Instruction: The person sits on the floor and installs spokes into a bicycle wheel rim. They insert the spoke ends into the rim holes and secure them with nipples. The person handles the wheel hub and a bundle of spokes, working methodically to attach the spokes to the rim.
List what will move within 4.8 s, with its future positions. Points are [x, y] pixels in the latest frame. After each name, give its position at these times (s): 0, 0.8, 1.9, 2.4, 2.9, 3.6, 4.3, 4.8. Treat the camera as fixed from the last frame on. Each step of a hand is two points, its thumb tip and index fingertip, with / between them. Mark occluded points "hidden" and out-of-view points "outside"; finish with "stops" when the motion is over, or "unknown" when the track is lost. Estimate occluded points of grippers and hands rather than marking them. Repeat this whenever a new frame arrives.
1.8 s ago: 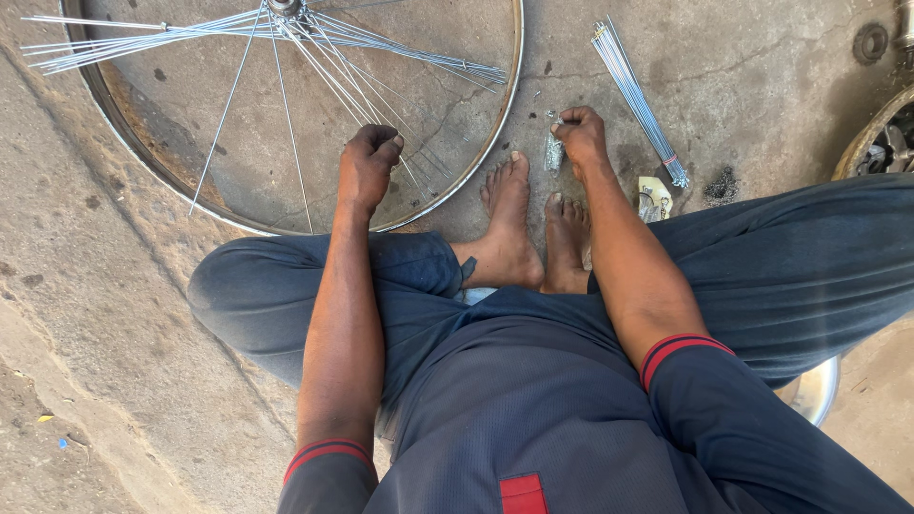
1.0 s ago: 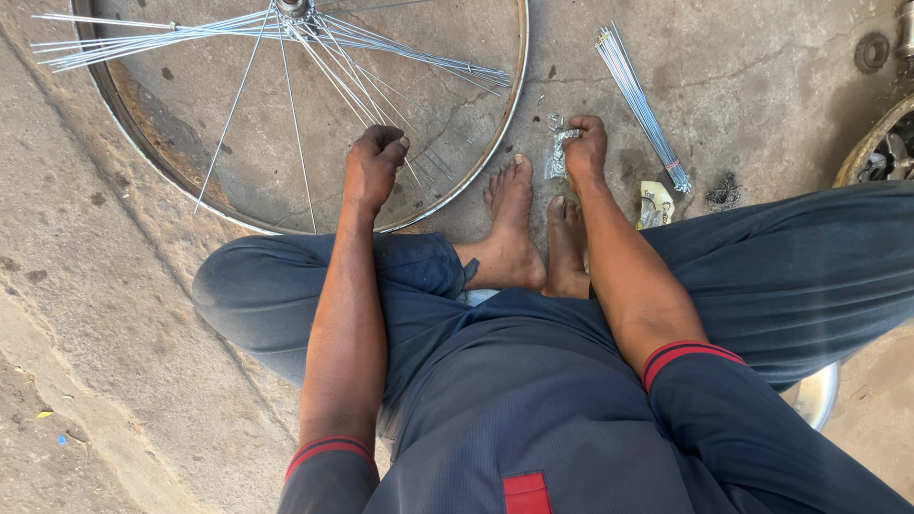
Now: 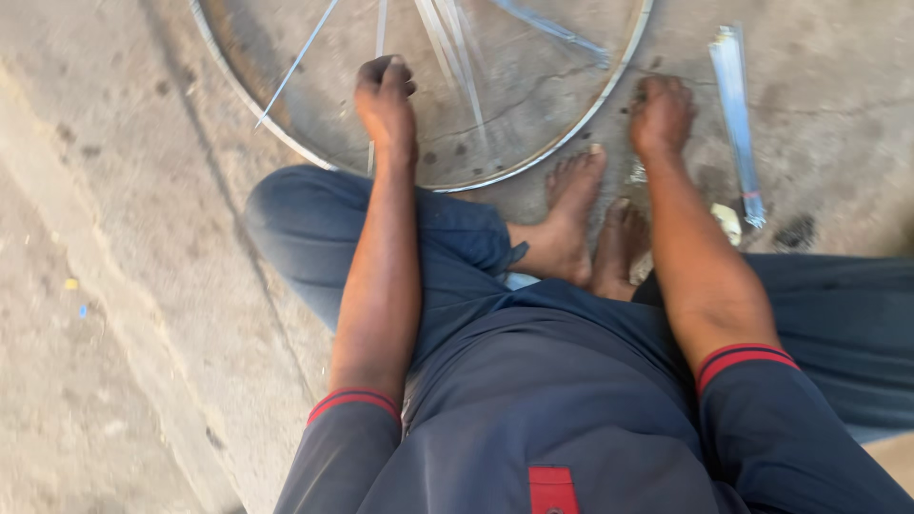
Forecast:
bicycle wheel with metal rim, hub and loose spokes: [428, 21] [428, 21] [428, 21] [415, 88] [414, 82] outside outside outside
small silver spoke nipple: hidden hidden hidden hidden hidden hidden [520, 108] [520, 173]
left hand: [395, 62]/[399, 61] [484, 132]/[469, 136] [481, 140]/[490, 128] [479, 139]/[484, 140] [484, 142]/[493, 147] [502, 129]/[505, 137] [499, 126]/[501, 132] [497, 122]/[500, 132]
right hand: [641, 103]/[643, 88] [659, 102]/[666, 89] [502, 151]/[505, 143] [525, 125]/[530, 121] [519, 125]/[522, 123] [537, 86]/[536, 86] [523, 109]/[525, 105] [526, 178]/[520, 163]

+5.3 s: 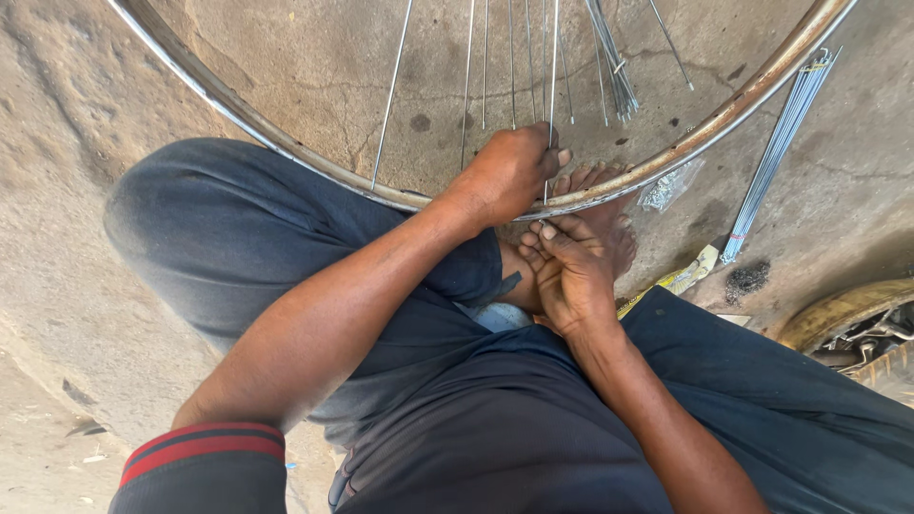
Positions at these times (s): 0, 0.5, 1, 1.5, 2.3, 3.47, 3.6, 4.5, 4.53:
bicycle wheel with metal rim, hub and loose spokes: [500, 36] [499, 29] [496, 38] outside outside [518, 29] [508, 10] [450, 41] [449, 47]
left hand: [566, 156]/[544, 160] [569, 143]/[543, 153] [567, 148]/[543, 158] [503, 94]/[481, 41] [496, 52]/[459, 41] [562, 144]/[577, 125] [552, 145]/[577, 131] [550, 156]/[562, 145] [550, 153]/[561, 142]
right hand: [548, 231]/[548, 219] [543, 217]/[543, 205] [568, 213]/[564, 196] [568, 215]/[562, 200] [552, 212]/[553, 197] [571, 210]/[570, 207] [578, 197]/[578, 200] [695, 124]/[678, 120] [694, 124]/[674, 121]

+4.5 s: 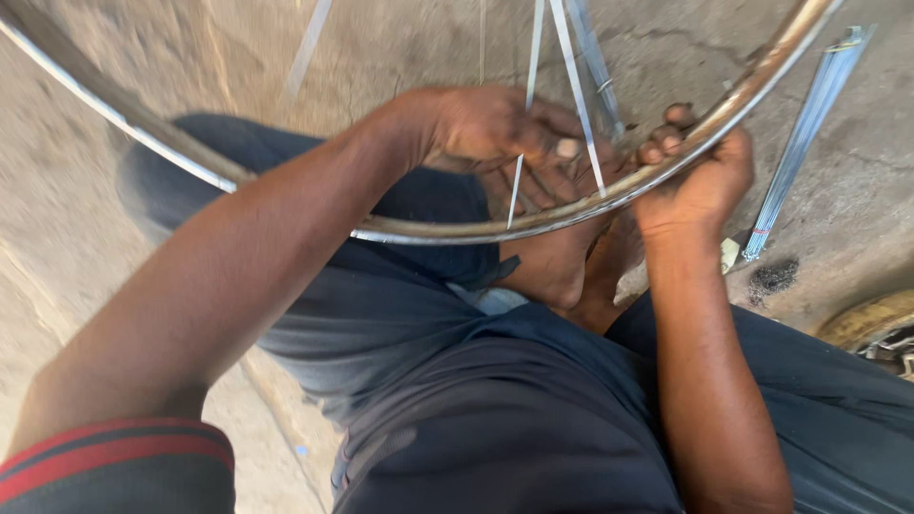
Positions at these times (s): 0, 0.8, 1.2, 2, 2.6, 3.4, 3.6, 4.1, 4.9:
bicycle wheel with metal rim, hub and loose spokes: [471, 43] [485, 54] [476, 52] [476, 36] [463, 11] outside outside outside outside
left hand: [575, 150]/[588, 139] [566, 144]/[578, 139] [553, 150]/[564, 151] [560, 141]/[574, 157] [573, 145]/[565, 162] [580, 134]/[569, 154] [585, 136]/[571, 163] [575, 123]/[557, 140] [580, 164]/[591, 160]
right hand: [733, 117]/[710, 114] [717, 123]/[700, 123] [722, 119]/[697, 117] [721, 114]/[704, 117] [591, 196]/[595, 183] [589, 187]/[593, 174] stops

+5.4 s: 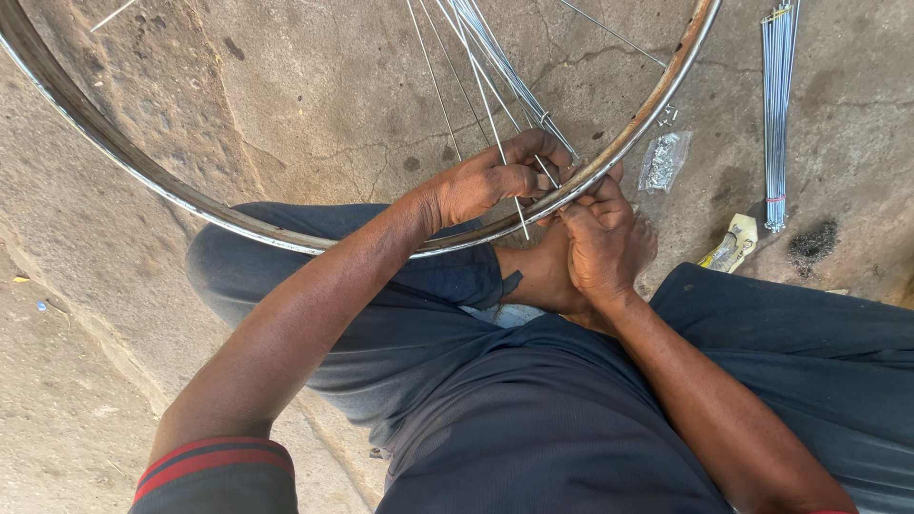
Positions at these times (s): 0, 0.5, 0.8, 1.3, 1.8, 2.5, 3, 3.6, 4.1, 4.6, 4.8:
bicycle wheel with metal rim, hub and loose spokes: [397, 43] [395, 42] [397, 42] [395, 41] [393, 42] [394, 37] [397, 30] [398, 22] [394, 22] stops
left hand: [539, 184]/[567, 162] [540, 181]/[568, 148] [536, 181]/[570, 144] [537, 184]/[567, 145] [528, 183]/[566, 145] [542, 180]/[543, 179] [529, 159]/[537, 167] [537, 157]/[534, 172] [534, 155]/[531, 170] [530, 156]/[534, 162] [516, 164]/[522, 167]
right hand: [564, 202]/[564, 181] [557, 200]/[559, 184] [560, 199]/[559, 180] [564, 198]/[561, 182] [560, 196]/[557, 186] [557, 195]/[563, 187] [559, 193]/[562, 187] [556, 188]/[559, 187] [556, 188]/[560, 186] [576, 190]/[579, 184] [583, 185]/[586, 156]

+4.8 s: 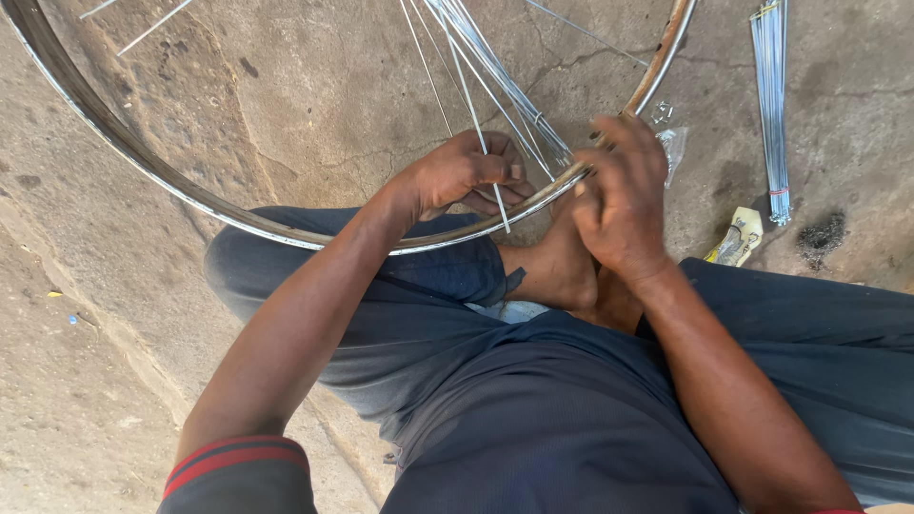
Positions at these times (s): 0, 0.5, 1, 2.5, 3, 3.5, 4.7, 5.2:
bicycle wheel with metal rim, hub and loose spokes: [393, 36] [393, 19] [424, 52] outside outside outside [475, 90] [467, 83]
small silver spoke nipple: hidden hidden hidden hidden [664, 121] [662, 154] [617, 219] [606, 217]
left hand: [512, 170]/[520, 173] [466, 174]/[461, 183] [478, 159]/[474, 182] [492, 174]/[491, 185] [499, 180]/[488, 192] [589, 125]/[589, 147] [607, 144]/[589, 154] [604, 146]/[587, 160]
right hand: [579, 187]/[580, 158] [573, 181]/[563, 168] [576, 185]/[570, 175] [728, 80]/[735, 62] [664, 128]/[660, 134] [684, 146]/[678, 142] [621, 213]/[622, 208] [606, 212]/[608, 203]

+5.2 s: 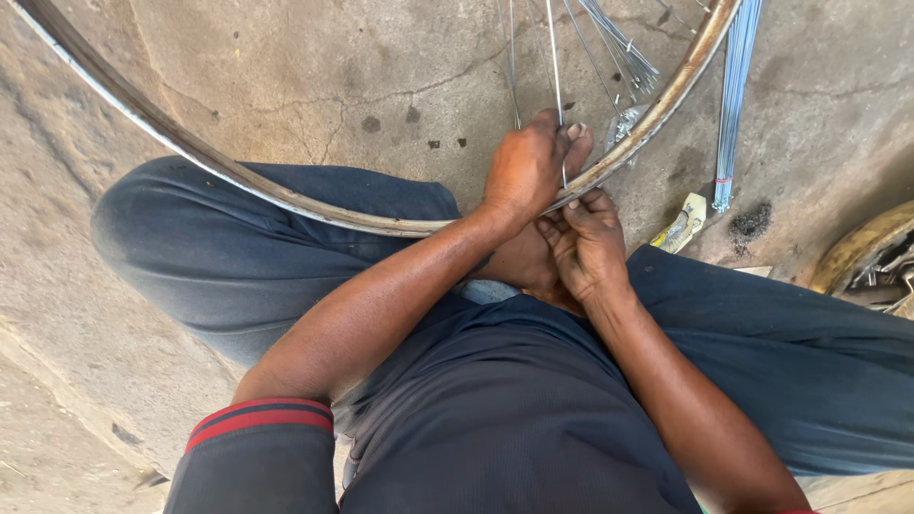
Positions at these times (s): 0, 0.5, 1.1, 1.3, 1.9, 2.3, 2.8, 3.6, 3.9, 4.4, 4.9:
bicycle wheel with metal rim, hub and loose spokes: [436, 36] [433, 26] [429, 20] [431, 14] [430, 15] [432, 16] [435, 17] [425, 6] outside outside outside
left hand: [581, 129]/[559, 142] [583, 130]/[564, 136] [576, 147]/[559, 171] [576, 145]/[560, 171] [569, 144]/[557, 160] [571, 143]/[558, 159] [571, 144]/[557, 158] [574, 168]/[553, 173] [567, 174]/[560, 154] [574, 168]/[568, 141] [579, 197]/[582, 143]
right hand: [570, 197]/[572, 188] [566, 199]/[567, 191] [569, 196]/[571, 189] [568, 197]/[568, 190] [569, 198]/[568, 186] [569, 198]/[570, 187] [570, 198]/[572, 191] [565, 196]/[563, 196] [565, 197]/[554, 201] [574, 188]/[562, 190] [619, 158]/[589, 159]

